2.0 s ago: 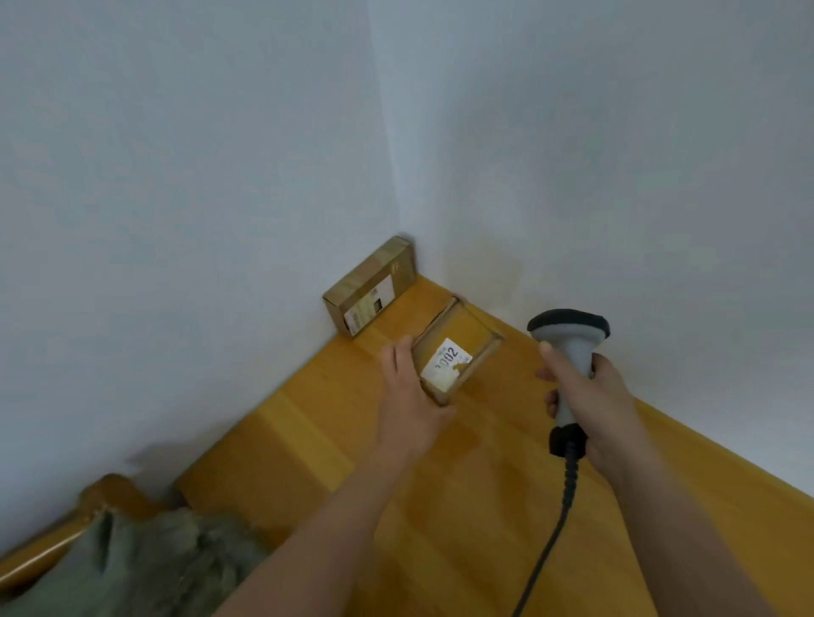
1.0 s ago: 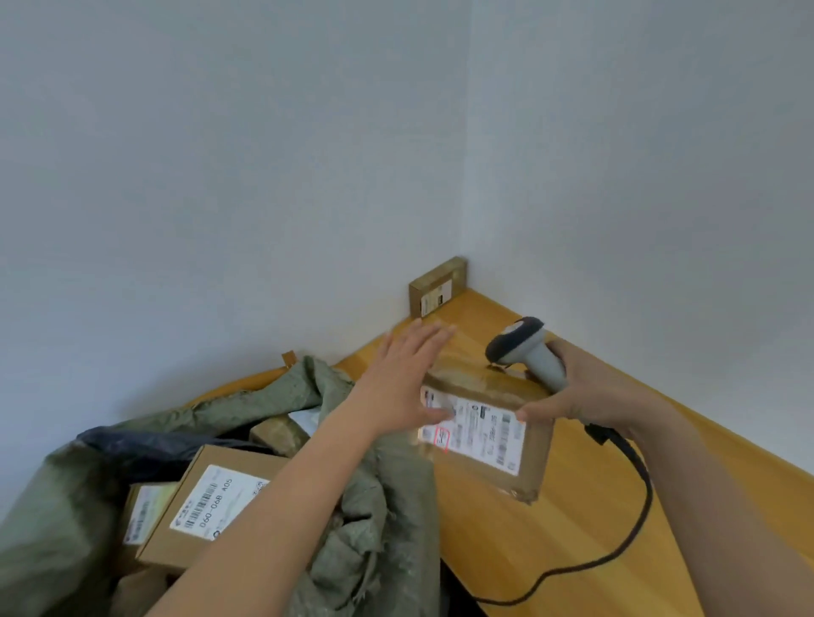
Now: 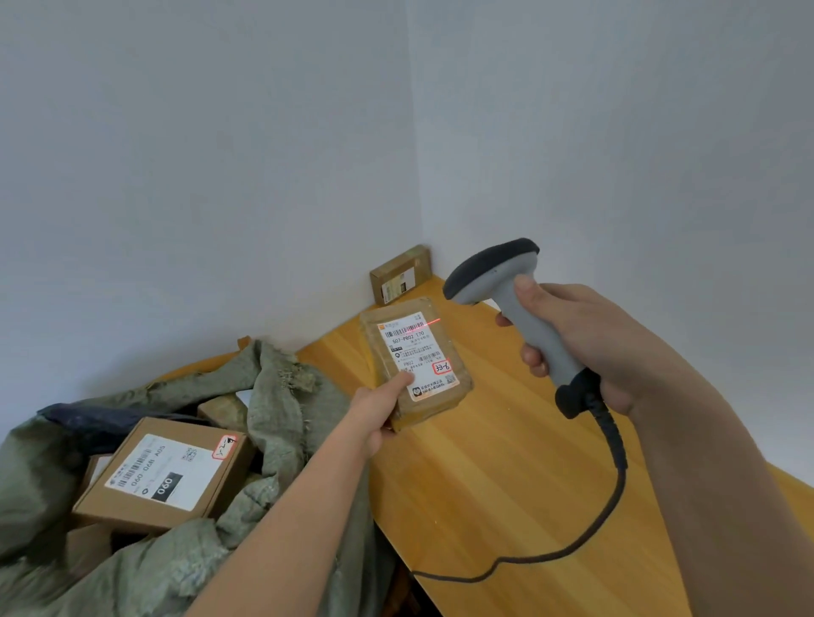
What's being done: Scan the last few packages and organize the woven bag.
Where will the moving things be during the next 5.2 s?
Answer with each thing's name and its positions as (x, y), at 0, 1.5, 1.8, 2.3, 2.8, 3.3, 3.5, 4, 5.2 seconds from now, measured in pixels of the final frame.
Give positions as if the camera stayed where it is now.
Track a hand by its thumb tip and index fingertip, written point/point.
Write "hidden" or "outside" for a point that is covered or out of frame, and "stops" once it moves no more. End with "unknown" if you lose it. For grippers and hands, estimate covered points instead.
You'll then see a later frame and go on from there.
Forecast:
gray barcode scanner: (515, 303) (453, 302) (362, 349) (173, 400) (50, 499) (211, 371) (335, 316) (446, 259) (447, 292)
small taped cardboard box with white label: (416, 360) (347, 364) (289, 356) (116, 411) (39, 553) (24, 613) outside stops
flat cardboard box with 010 label: (401, 275) (401, 275) (401, 275) (401, 275) (401, 275) (401, 275) (401, 275) (401, 275) (419, 356)
green woven bag: (210, 509) (210, 509) (210, 509) (210, 509) outside (200, 508) stops
left hand: (417, 376)/(400, 388) (349, 378)/(345, 393) (272, 397)/(289, 394) (10, 597)/outside outside (45, 480)/(45, 453) (193, 383)/(196, 369) (377, 288)/(368, 275) (413, 292)/(417, 282)
right hand: (513, 272)/(498, 314) (438, 269)/(425, 308) (312, 337)/(340, 348) (83, 435)/(177, 391) outside/(71, 478) (180, 374)/(203, 371) (309, 312)/(329, 313) (432, 253)/(439, 259) (419, 311)/(441, 293)

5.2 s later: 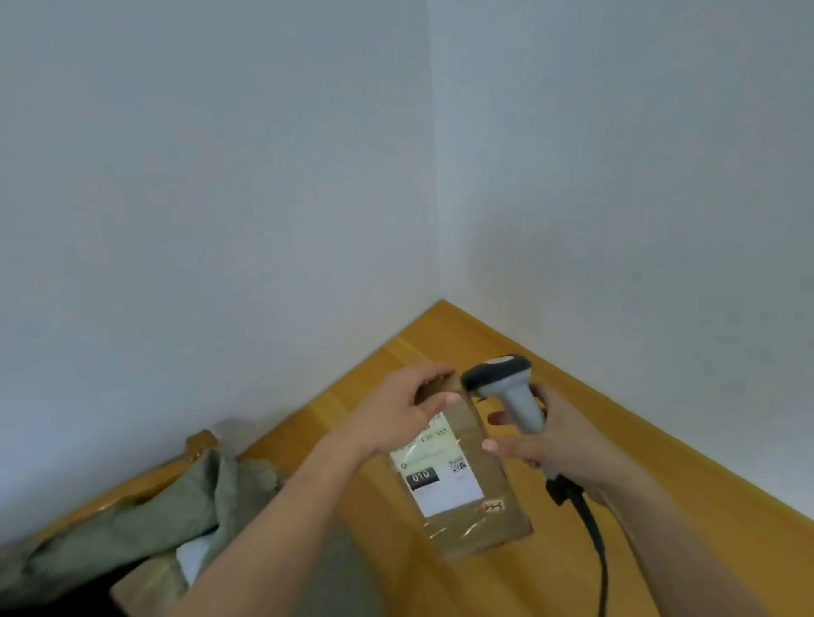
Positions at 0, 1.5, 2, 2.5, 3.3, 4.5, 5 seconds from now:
gray barcode scanner: (518, 401) hidden hidden hidden outside (218, 614) (132, 553)
flat cardboard box with 010 label: (458, 471) outside outside outside outside outside outside
green woven bag: (191, 547) (191, 547) (191, 547) (191, 547) (191, 547) outside outside
left hand: (454, 390)/(455, 366) outside outside outside unknown

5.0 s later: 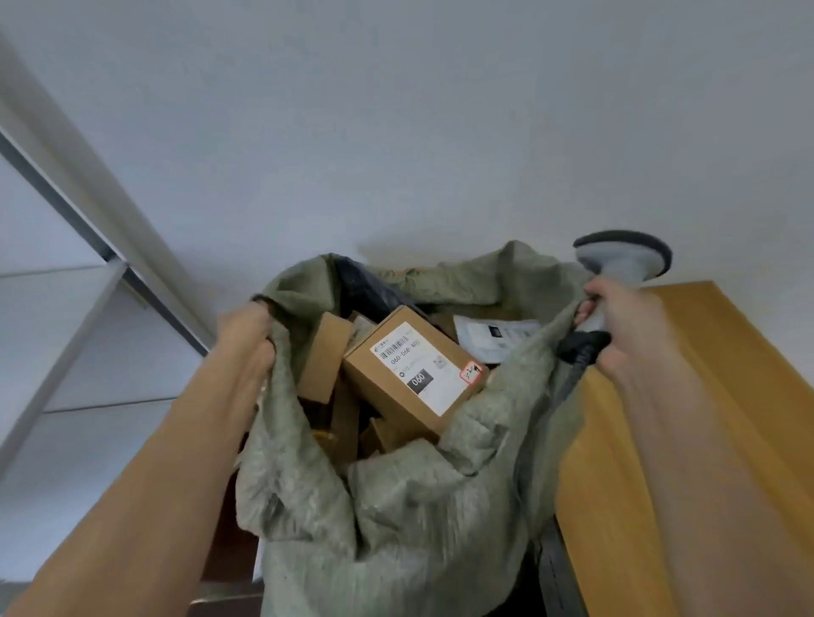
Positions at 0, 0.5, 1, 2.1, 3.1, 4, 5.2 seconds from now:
gray barcode scanner: (617, 277) (627, 255) (603, 280) (744, 256) (781, 412) (781, 449) outside
green woven bag: (413, 464) (400, 481) (398, 480) (390, 445) (395, 471) (390, 490) (429, 458)
left hand: (260, 307)/(276, 305) (279, 285)/(273, 284) (321, 296)/(318, 290) (182, 175)/(206, 198) (405, 314)/(424, 310) (363, 295)/(331, 254) (711, 573)/(714, 578)
right hand: (580, 292)/(598, 296) (571, 274)/(599, 271) (555, 292)/(571, 299) (646, 266)/(683, 266) (713, 402)/(736, 402) (708, 438)/(734, 434) outside

